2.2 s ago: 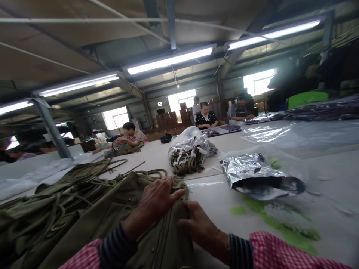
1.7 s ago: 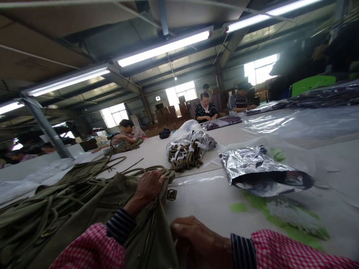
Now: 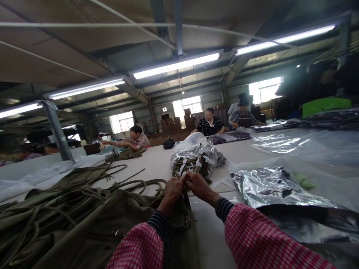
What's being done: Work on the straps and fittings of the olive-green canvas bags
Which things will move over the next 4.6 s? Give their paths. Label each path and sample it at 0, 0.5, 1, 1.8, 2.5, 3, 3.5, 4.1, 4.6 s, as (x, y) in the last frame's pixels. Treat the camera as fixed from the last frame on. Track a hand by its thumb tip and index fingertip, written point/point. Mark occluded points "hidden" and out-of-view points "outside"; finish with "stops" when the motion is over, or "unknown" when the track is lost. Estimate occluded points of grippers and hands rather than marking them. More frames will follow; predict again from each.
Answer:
olive-green canvas bag: (123, 232) (132, 230) (127, 243) outside outside outside outside (114, 253) (124, 232)
left hand: (186, 174)/(183, 186) (182, 177)/(182, 194) (175, 183)/(171, 183) outside outside (171, 268)/outside outside/(160, 255) outside/(163, 266) (153, 254)/(161, 247)
right hand: (186, 181)/(185, 181) (187, 185)/(184, 185) (198, 240)/(192, 244) outside outside/(175, 265) outside outside (170, 264)/(176, 267) outside

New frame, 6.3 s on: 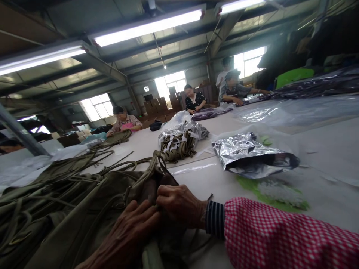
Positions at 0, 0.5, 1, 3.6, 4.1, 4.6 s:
olive-green canvas bag: (109, 220) (105, 218) (104, 219) hidden hidden (96, 240)
right hand: (164, 210)/(163, 210) (163, 232)/(163, 223) (156, 239)/(153, 223) outside (296, 209)/(315, 221) (280, 228)/(292, 235)

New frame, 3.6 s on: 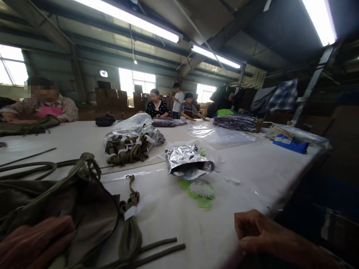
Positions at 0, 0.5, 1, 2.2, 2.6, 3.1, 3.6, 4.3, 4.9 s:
folded olive strap with white band: (131, 220) (131, 220) (131, 220) (131, 220) (131, 220) (131, 220) (133, 216) (123, 231) (100, 260)
right hand: (243, 245)/(247, 242) (208, 199)/(215, 205) (196, 214)/(201, 218) (134, 175)/(132, 178) (142, 165)/(140, 167) (136, 169)/(134, 173) (130, 182)/(128, 184) (117, 192)/(123, 195) (78, 238)/(86, 231)

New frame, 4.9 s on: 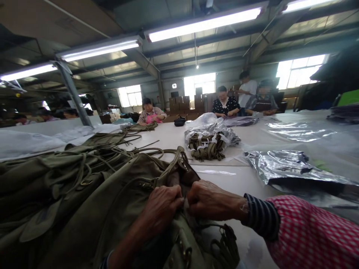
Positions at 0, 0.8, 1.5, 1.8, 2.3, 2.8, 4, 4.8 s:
olive-green canvas bag: (135, 213) (138, 209) (143, 205) (142, 203) (143, 205) (141, 206) (141, 208) (140, 210)
folded olive strap with white band: (225, 245) (226, 244) (226, 247) (225, 245) (227, 235) (224, 234) (231, 240) (228, 238)
left hand: (180, 198)/(177, 205) (175, 212)/(183, 205) (184, 199)/(182, 195) (182, 191)/(188, 188) (182, 194)/(189, 182) (180, 192)/(186, 190) (183, 186)/(184, 187) (184, 186)/(184, 187)
right hand: (196, 211)/(203, 209) (193, 213)/(199, 212) (188, 203)/(190, 208) (184, 185)/(188, 190) (192, 187)/(194, 191) (197, 199)/(194, 199) (197, 200)/(203, 201) (192, 194)/(195, 196)

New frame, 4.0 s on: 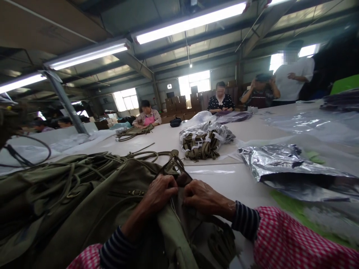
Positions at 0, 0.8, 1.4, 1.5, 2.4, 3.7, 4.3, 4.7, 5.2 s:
olive-green canvas bag: (129, 217) (129, 218) (129, 217) (126, 219) (128, 215) (122, 222) (121, 224) stops
folded olive strap with white band: (222, 244) (221, 241) (220, 242) (218, 244) (222, 239) (215, 230) stops
left hand: (175, 189)/(176, 190) (175, 189)/(177, 190) (171, 188)/(175, 188) (168, 191)/(176, 187) (177, 188)/(178, 189) (180, 184)/(182, 186) stops
right hand: (188, 203)/(194, 204) (184, 197)/(186, 199) (182, 195)/(180, 197) (181, 195)/(179, 197) (198, 195)/(195, 199) (182, 174)/(186, 179) (182, 177)/(183, 181) (180, 178)/(180, 177) (178, 181)/(180, 188)

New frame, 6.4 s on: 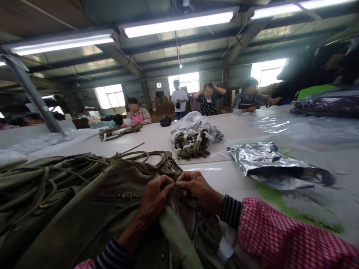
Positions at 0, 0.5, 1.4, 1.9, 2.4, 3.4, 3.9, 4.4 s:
olive-green canvas bag: (121, 220) (123, 222) (112, 237) (118, 225) (121, 213) (136, 193) (138, 197) (134, 202)
folded olive strap with white band: (224, 247) (224, 247) (238, 240) hidden hidden hidden hidden hidden
left hand: (174, 184)/(174, 188) (177, 184)/(176, 189) (171, 207)/(165, 221) (182, 200)/(170, 219) (176, 199)/(181, 178) (179, 154)/(177, 156) (175, 154)/(172, 157) (170, 156)/(167, 157)
right hand: (175, 184)/(179, 186) (178, 184)/(180, 187) (255, 254)/(217, 221) (170, 202)/(173, 197) (189, 201)/(177, 194) (179, 162)/(176, 157) (185, 159)/(182, 160) (203, 189)/(199, 188)

